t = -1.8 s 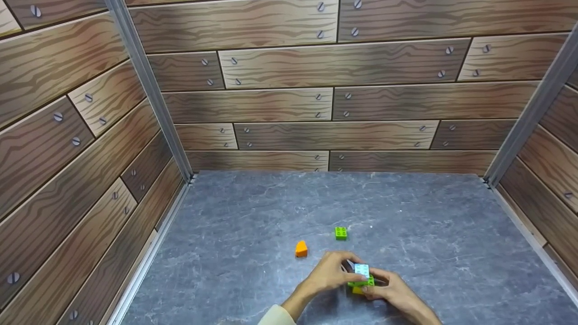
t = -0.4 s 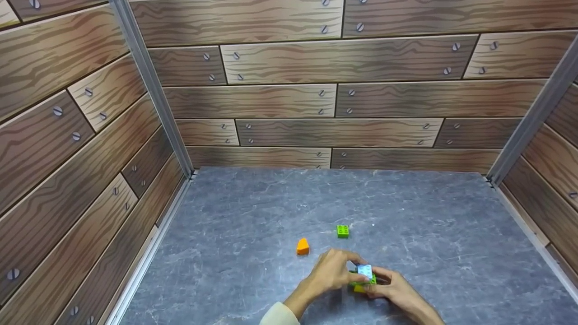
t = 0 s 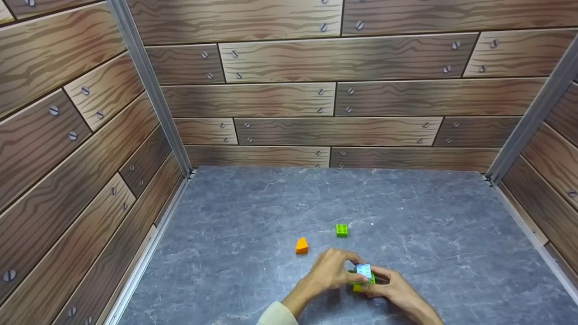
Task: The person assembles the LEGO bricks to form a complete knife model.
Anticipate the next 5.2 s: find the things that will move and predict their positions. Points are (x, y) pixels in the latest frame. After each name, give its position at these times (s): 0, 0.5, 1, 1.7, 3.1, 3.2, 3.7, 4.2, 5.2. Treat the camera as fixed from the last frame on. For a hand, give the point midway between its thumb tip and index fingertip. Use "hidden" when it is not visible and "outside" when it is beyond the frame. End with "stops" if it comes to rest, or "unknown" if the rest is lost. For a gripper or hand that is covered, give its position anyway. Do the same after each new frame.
left hand: (373, 273) (372, 274) (373, 274) (367, 258) (352, 231) (351, 231) (351, 229) (351, 230) (350, 236)

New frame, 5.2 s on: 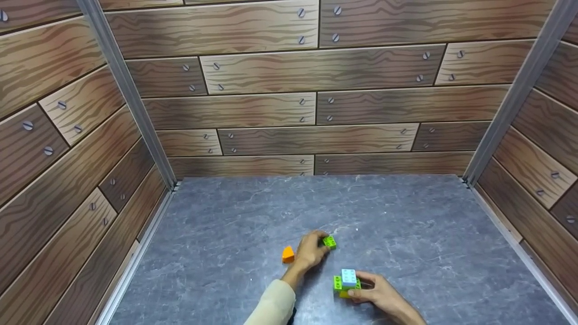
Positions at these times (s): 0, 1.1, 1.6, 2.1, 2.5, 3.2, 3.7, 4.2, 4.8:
lime green square LEGO brick: (330, 242) (334, 243) (343, 250) (347, 262) (349, 270) stops
left hand: (335, 243) (346, 243) (353, 251) (357, 262) (358, 271) stops

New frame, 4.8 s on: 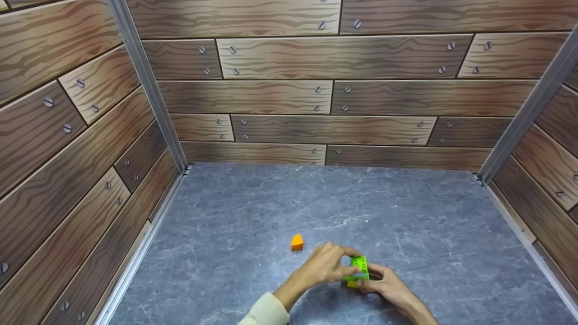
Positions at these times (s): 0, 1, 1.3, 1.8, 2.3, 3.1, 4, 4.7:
orange curved LEGO brick: (297, 242) (297, 242) (297, 242) (297, 242) (297, 242) (297, 243) (307, 233) (325, 240)
left hand: (369, 265) (328, 234) (311, 229) (304, 231) (301, 232) (306, 245) (315, 232) (335, 241)

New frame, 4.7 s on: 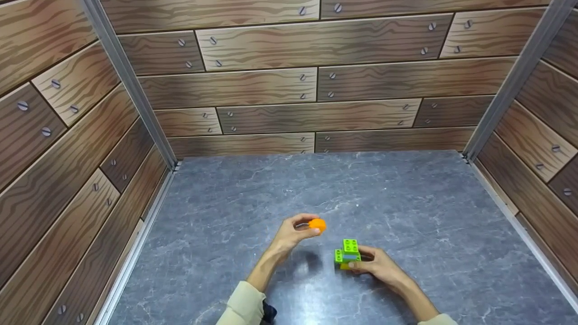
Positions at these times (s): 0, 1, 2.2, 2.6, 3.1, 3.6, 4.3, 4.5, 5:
light blue square LEGO brick: (350, 257) (350, 257) (350, 257) (350, 257) (350, 258) (352, 258) (350, 256) (350, 256) (346, 244)
orange curved LEGO brick: (317, 226) (350, 240) (350, 241) (350, 241) (350, 242) (351, 242) (350, 241) (350, 242) (346, 225)
left hand: (327, 227) (362, 242) (362, 247) (361, 248) (361, 248) (361, 245) (352, 255) (352, 256) (348, 246)

